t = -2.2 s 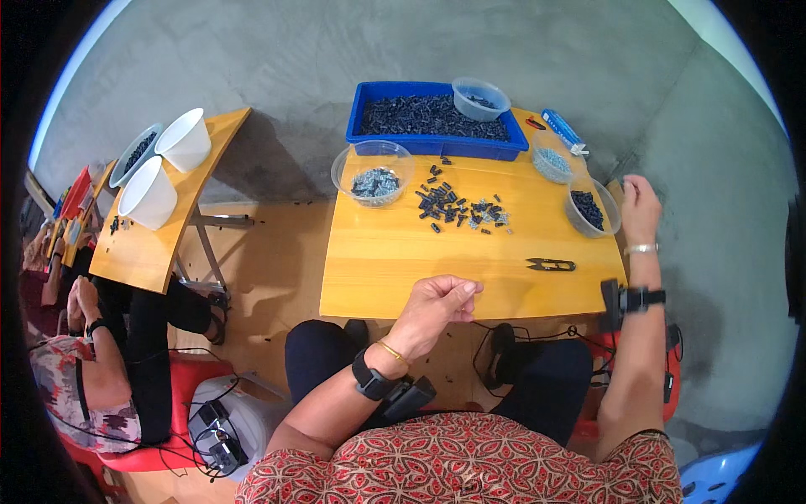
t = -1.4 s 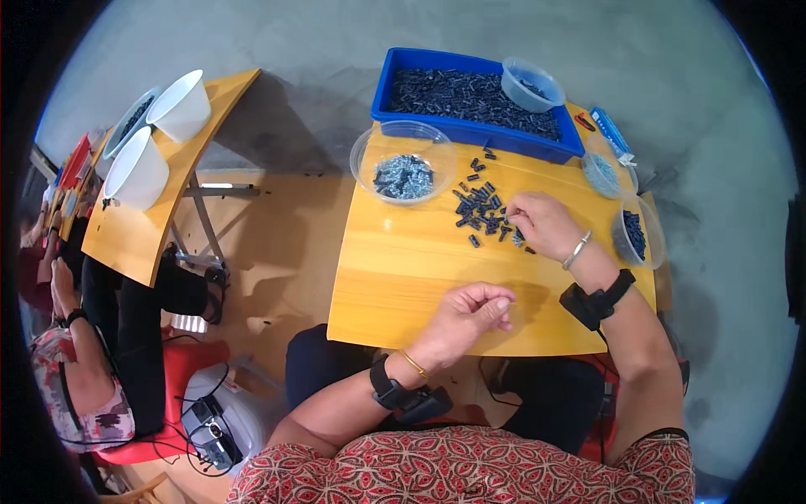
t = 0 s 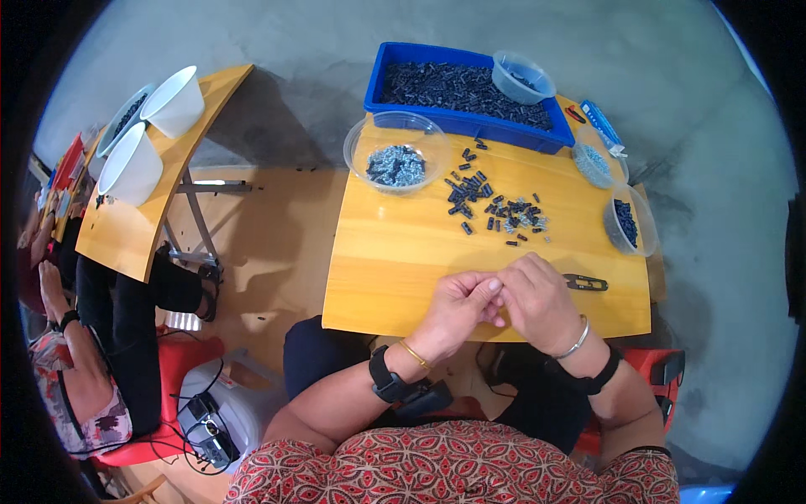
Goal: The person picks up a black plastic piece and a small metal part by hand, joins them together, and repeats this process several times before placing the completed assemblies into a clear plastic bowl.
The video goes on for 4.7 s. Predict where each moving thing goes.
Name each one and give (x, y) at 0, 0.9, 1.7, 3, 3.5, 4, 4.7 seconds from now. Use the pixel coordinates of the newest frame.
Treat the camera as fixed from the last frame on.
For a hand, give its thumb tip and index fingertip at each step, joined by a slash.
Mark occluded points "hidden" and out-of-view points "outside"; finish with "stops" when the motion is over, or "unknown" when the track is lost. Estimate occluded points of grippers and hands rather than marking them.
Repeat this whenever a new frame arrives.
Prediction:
left hand: (493, 281)/(505, 283) (494, 288)/(505, 281) (503, 294)/(514, 289) (508, 296)/(514, 295) (474, 267)/(483, 266) (475, 268)/(486, 270) (477, 271)/(488, 271)
right hand: (505, 289)/(509, 285) (551, 238)/(555, 236) (536, 284)/(534, 283) (532, 288)/(532, 283) (550, 265)/(546, 261) (542, 235)/(542, 226) (547, 236)/(547, 230)

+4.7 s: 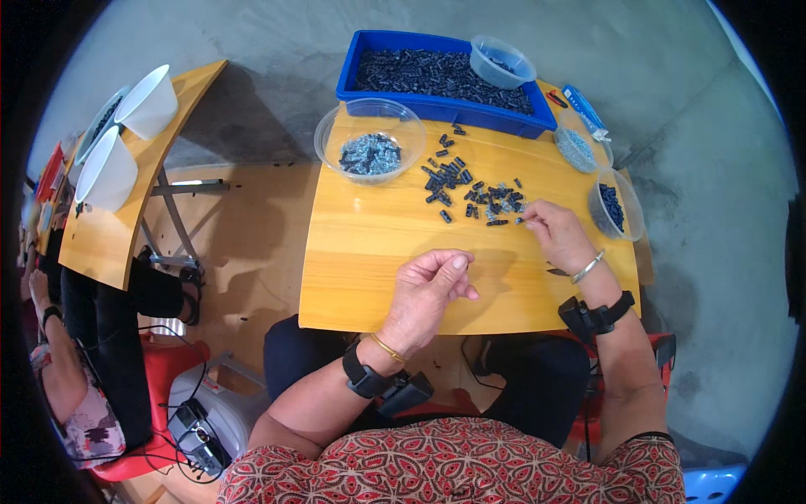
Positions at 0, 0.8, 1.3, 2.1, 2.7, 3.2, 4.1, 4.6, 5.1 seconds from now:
left hand: (460, 260)/(471, 261) (464, 263)/(475, 264) (467, 266)/(478, 266) (468, 274)/(476, 268) (461, 264)/(471, 263) (462, 264)/(471, 266) (472, 274)/(480, 275) stops
right hand: (531, 222)/(532, 216) (514, 200)/(516, 199) (550, 186)/(546, 176) (536, 220)/(538, 216) (547, 231)/(548, 224) (534, 223)/(537, 221) (525, 176)/(525, 176) (516, 220)/(516, 214) (502, 221)/(497, 215)

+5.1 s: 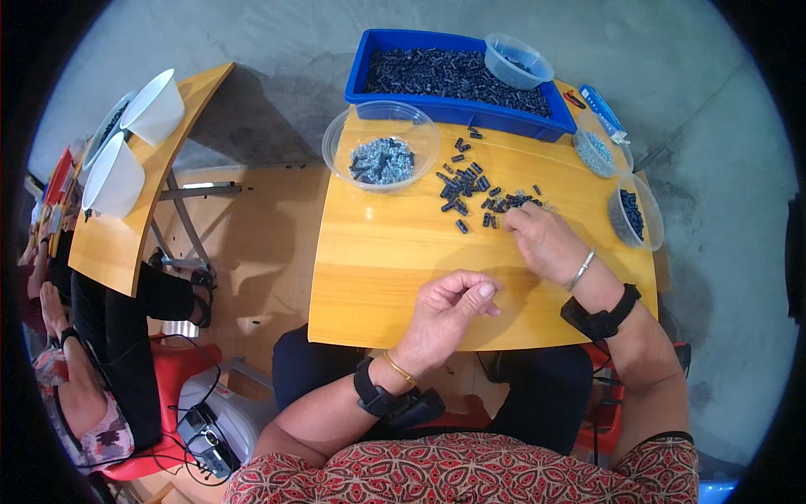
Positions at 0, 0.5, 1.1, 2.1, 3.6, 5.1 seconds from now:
left hand: (487, 288)/(495, 289) (488, 286)/(496, 286) (488, 285)/(497, 286) (473, 274)/(484, 276) (480, 276)/(490, 277) (480, 284)/(489, 285)
right hand: (519, 230)/(514, 224) (527, 225)/(525, 217) (516, 219)/(517, 215) (553, 256)/(551, 247) (520, 241)/(525, 234) (532, 222)/(534, 215)

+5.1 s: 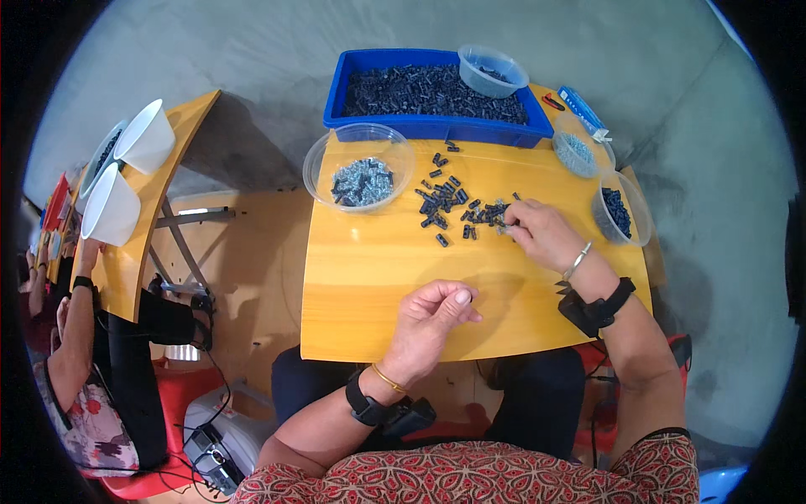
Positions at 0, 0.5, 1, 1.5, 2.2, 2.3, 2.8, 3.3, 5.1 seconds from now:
black plastic housing piece: (471, 299) (470, 298) (470, 297) (471, 292) (474, 286) (470, 285) (463, 281) stops
small metal spring part: hidden hidden hidden hidden (512, 273) (508, 274) (468, 280) (481, 269) (468, 280)
left hand: (462, 295)/(472, 295) (464, 292)/(475, 292) (461, 291)/(471, 292) (463, 294)/(474, 295) (461, 280)/(476, 278) (461, 280)/(475, 278) (451, 272)/(468, 274) (454, 275)/(469, 268) (448, 272)/(463, 290)
right hand: (513, 230)/(515, 222) (548, 221)/(549, 212) (544, 252)/(547, 246) (540, 220)/(541, 213) (522, 265)/(511, 261) (520, 266)/(510, 261) (475, 274)/(476, 271) (488, 268)/(486, 263) (486, 283)/(477, 255)

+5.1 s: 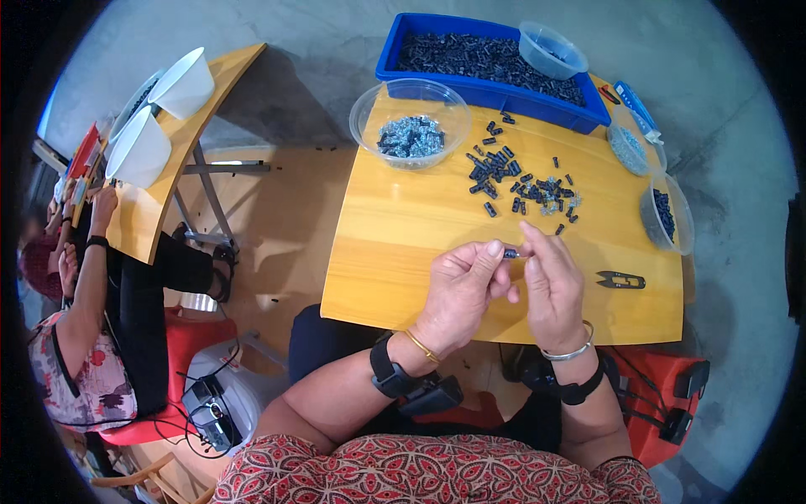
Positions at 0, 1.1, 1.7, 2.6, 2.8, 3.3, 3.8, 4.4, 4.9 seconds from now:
black plastic housing piece: (509, 253) (525, 265) (521, 255) (524, 263) (526, 266) (527, 273) (528, 272) (529, 271) (533, 282)
small black plastic insert: (559, 229) (559, 229) (553, 242) (542, 266) (536, 270) (532, 275) (533, 274) (533, 273) (538, 284)
left hand: (496, 243)/(509, 264) (512, 257)/(523, 268) (508, 251)/(525, 252) (510, 257)/(524, 258) (511, 259)/(526, 262) (516, 264)/(526, 271) (520, 267)/(528, 273) (518, 265)/(524, 266) (536, 288)/(536, 280)
right hand: (535, 261)/(530, 228) (534, 272)/(532, 250) (568, 233)/(565, 226) (558, 262)/(548, 263) (554, 265)/(546, 264) (543, 269)/(540, 270) (540, 270)/(536, 271) (537, 280)/(542, 277) (544, 292)/(550, 290)

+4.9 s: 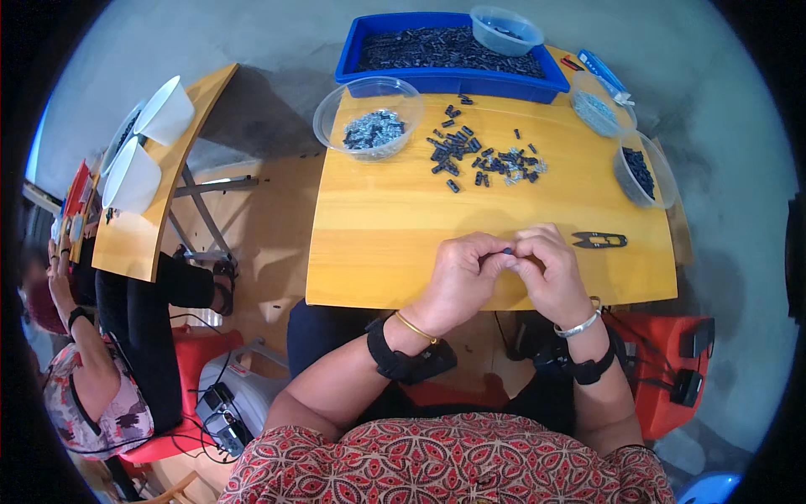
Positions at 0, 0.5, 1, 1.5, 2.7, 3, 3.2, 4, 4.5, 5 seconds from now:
black plastic housing piece: (506, 251) (515, 260) hidden hidden hidden (570, 334) (565, 354) (557, 359) (548, 339) hidden
small black plastic insert: (511, 252) hidden hidden hidden hidden (578, 332) (579, 346) (574, 351) (563, 335) hidden
left hand: (509, 256)/(509, 249) (512, 265)/(513, 258) (509, 266)/(503, 271) (510, 270)/(504, 274) (534, 281)/(539, 293) (554, 335)/(559, 343) (550, 363)/(559, 356) unknown
right hand: (518, 260)/(524, 256) (532, 260)/(530, 258) (520, 215)/(510, 216) (519, 220)/(517, 227) (561, 308)/(570, 299) (584, 336)/(587, 325) (594, 352)/(582, 340) (588, 358)/(582, 347) (573, 335)/(568, 324) (641, 240)/(639, 232)

